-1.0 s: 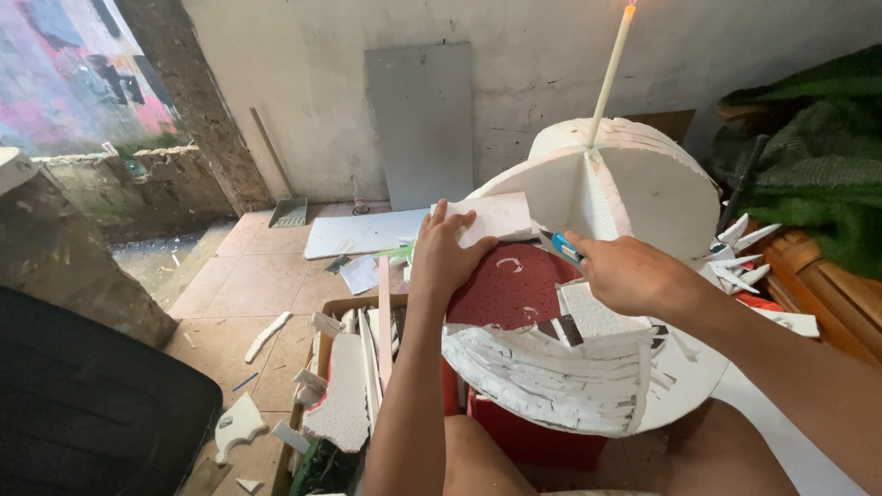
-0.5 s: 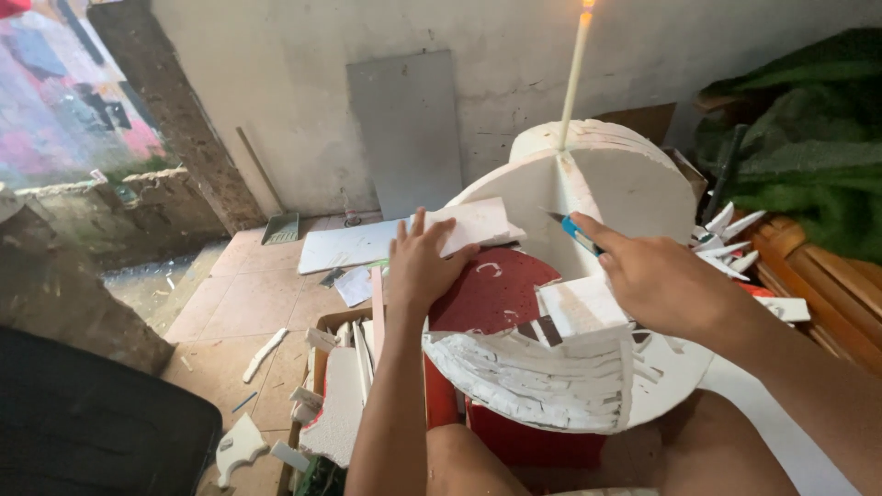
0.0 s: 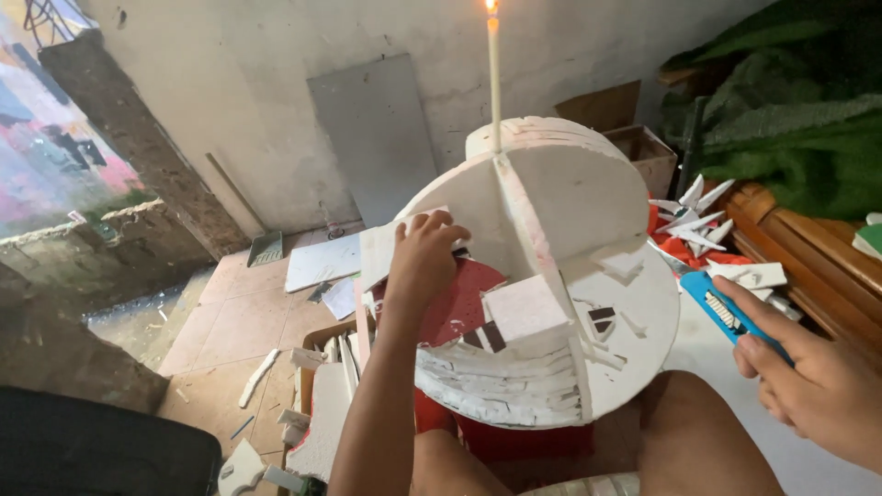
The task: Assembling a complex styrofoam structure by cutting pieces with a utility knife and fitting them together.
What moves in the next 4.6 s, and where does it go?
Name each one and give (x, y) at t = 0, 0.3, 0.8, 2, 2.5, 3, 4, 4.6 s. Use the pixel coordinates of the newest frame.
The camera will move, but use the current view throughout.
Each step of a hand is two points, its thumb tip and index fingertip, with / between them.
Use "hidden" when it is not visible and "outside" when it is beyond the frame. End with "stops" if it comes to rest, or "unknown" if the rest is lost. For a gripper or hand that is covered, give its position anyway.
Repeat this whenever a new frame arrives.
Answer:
blue utility knife: (725, 311) (733, 313) (740, 316) hidden hidden hidden (400, 206) (397, 205)
small white styrofoam offcut: (458, 245) (460, 248) hidden (350, 261) (377, 260) hidden hidden hidden
left hand: (447, 254)/(465, 240) (454, 253)/(472, 243) (467, 245)/(460, 234) (341, 243)/(332, 253) (347, 256)/(356, 259) (374, 253)/(353, 252) (336, 258)/(356, 251) (342, 269)/(353, 247)
right hand: (747, 345)/(720, 279) (757, 354)/(731, 285) (764, 354)/(741, 284) unknown

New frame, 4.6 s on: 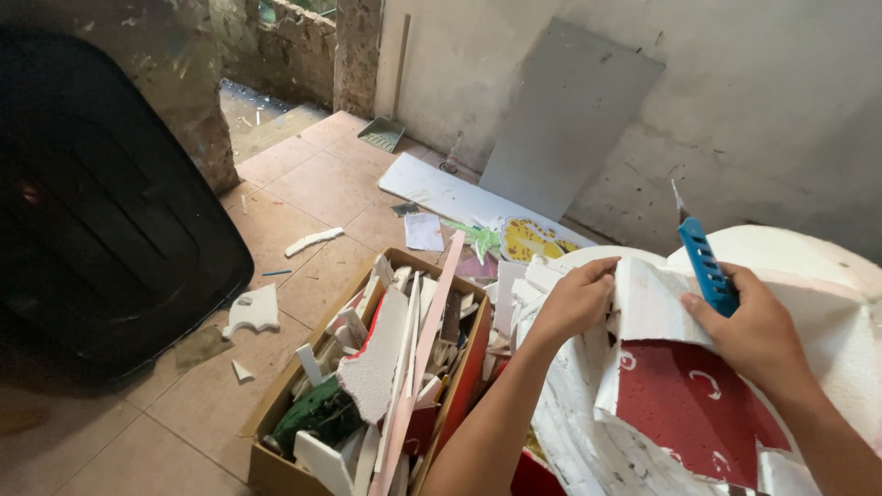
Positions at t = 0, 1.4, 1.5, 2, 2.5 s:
blue utility knife: (704, 262) outside outside outside outside
left hand: (605, 284)/(616, 264) (619, 293)/(592, 260) (626, 299)/(599, 263) (680, 359)/(662, 277) (666, 380)/(672, 266)
right hand: (688, 299)/(719, 270) outside outside outside (721, 486)/(729, 495)

